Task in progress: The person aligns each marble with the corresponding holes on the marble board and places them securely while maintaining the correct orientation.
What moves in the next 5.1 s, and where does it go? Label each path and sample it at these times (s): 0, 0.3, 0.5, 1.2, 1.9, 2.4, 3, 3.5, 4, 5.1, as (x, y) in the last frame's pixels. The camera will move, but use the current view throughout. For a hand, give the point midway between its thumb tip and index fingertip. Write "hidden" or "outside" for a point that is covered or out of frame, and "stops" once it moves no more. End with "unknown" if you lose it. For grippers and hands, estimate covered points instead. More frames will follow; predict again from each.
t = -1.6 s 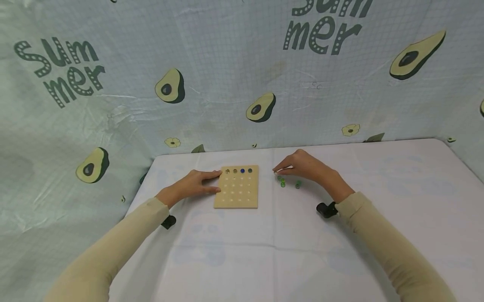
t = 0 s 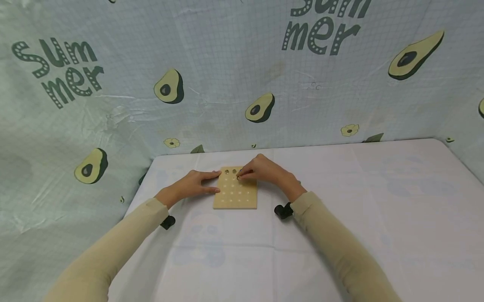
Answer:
brown glass marble: (238, 178) (230, 177) (226, 177) stops
green glass marble: (298, 182) (298, 182) (298, 182) (298, 182) (298, 182) (298, 182) (298, 182) (299, 183) (297, 181) (290, 175)
right hand: (235, 179) (227, 179) (223, 177) (221, 177) (223, 178) (257, 176) (295, 180) (297, 184) (295, 183) (289, 177)

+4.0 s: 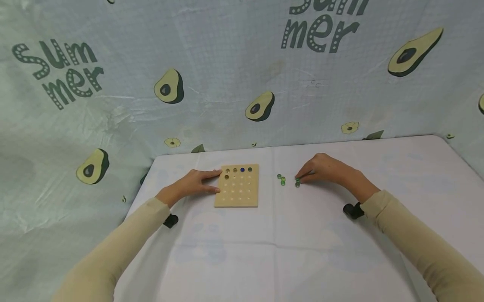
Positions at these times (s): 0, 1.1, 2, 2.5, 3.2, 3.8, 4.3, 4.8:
green glass marble: (298, 180) (291, 174) (270, 171) (261, 174) (247, 176) (241, 175) (238, 175) (235, 176)
right hand: (296, 181) (289, 175) (268, 173) (260, 177) (245, 177) (239, 177) (234, 175) (231, 175)

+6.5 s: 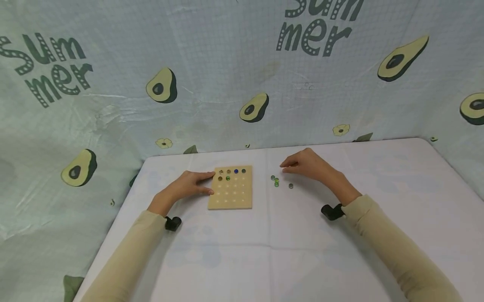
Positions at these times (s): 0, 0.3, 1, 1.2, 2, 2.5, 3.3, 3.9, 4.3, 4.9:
gray-brown glass marble: (291, 185) (291, 185) (291, 185) (291, 185) (290, 184) (288, 181) (285, 180) (278, 179) (271, 179) (264, 180)
right hand: (279, 171) (289, 182) (288, 187) (288, 187) (287, 185) (286, 182) (282, 181) (275, 181) (269, 182) (262, 183)

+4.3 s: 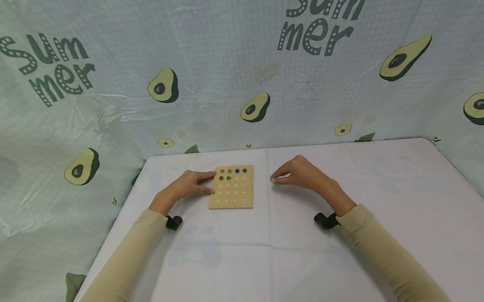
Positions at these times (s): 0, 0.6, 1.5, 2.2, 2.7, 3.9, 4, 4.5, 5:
gray-brown glass marble: (272, 179) (265, 179) (255, 179) (247, 178) (242, 177) (236, 177) stops
right hand: (270, 182) (262, 182) (251, 182) (245, 180) (239, 178) (232, 178) (233, 178) (247, 174) (271, 174)

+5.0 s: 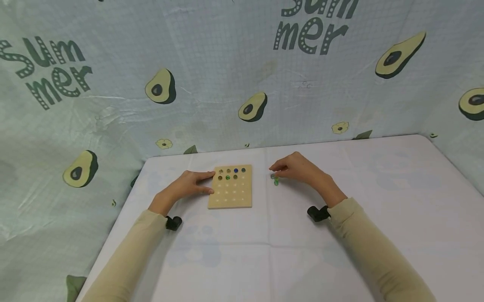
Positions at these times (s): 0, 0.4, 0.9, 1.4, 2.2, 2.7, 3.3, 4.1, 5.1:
dark green glass marble: (272, 176) (272, 176) (271, 176) (271, 176) (270, 174) (267, 174) (261, 174) (254, 177) (245, 175)
right hand: (269, 174) (268, 176) (268, 178) (268, 178) (268, 176) (264, 175) (258, 176) (251, 178) (241, 176)

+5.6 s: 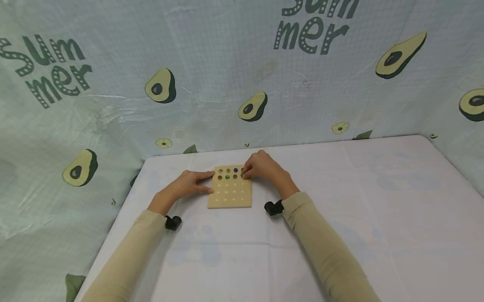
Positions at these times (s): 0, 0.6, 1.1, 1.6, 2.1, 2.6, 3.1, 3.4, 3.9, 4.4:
yellow-green glass marble: (286, 187) (286, 187) (286, 187) (286, 187) (286, 187) (287, 187) (285, 183) (283, 182) (278, 181) (271, 183)
right hand: (239, 176) (240, 176) (263, 178) (284, 188) (283, 189) (284, 188) (282, 184) (280, 184) (276, 184) (269, 185)

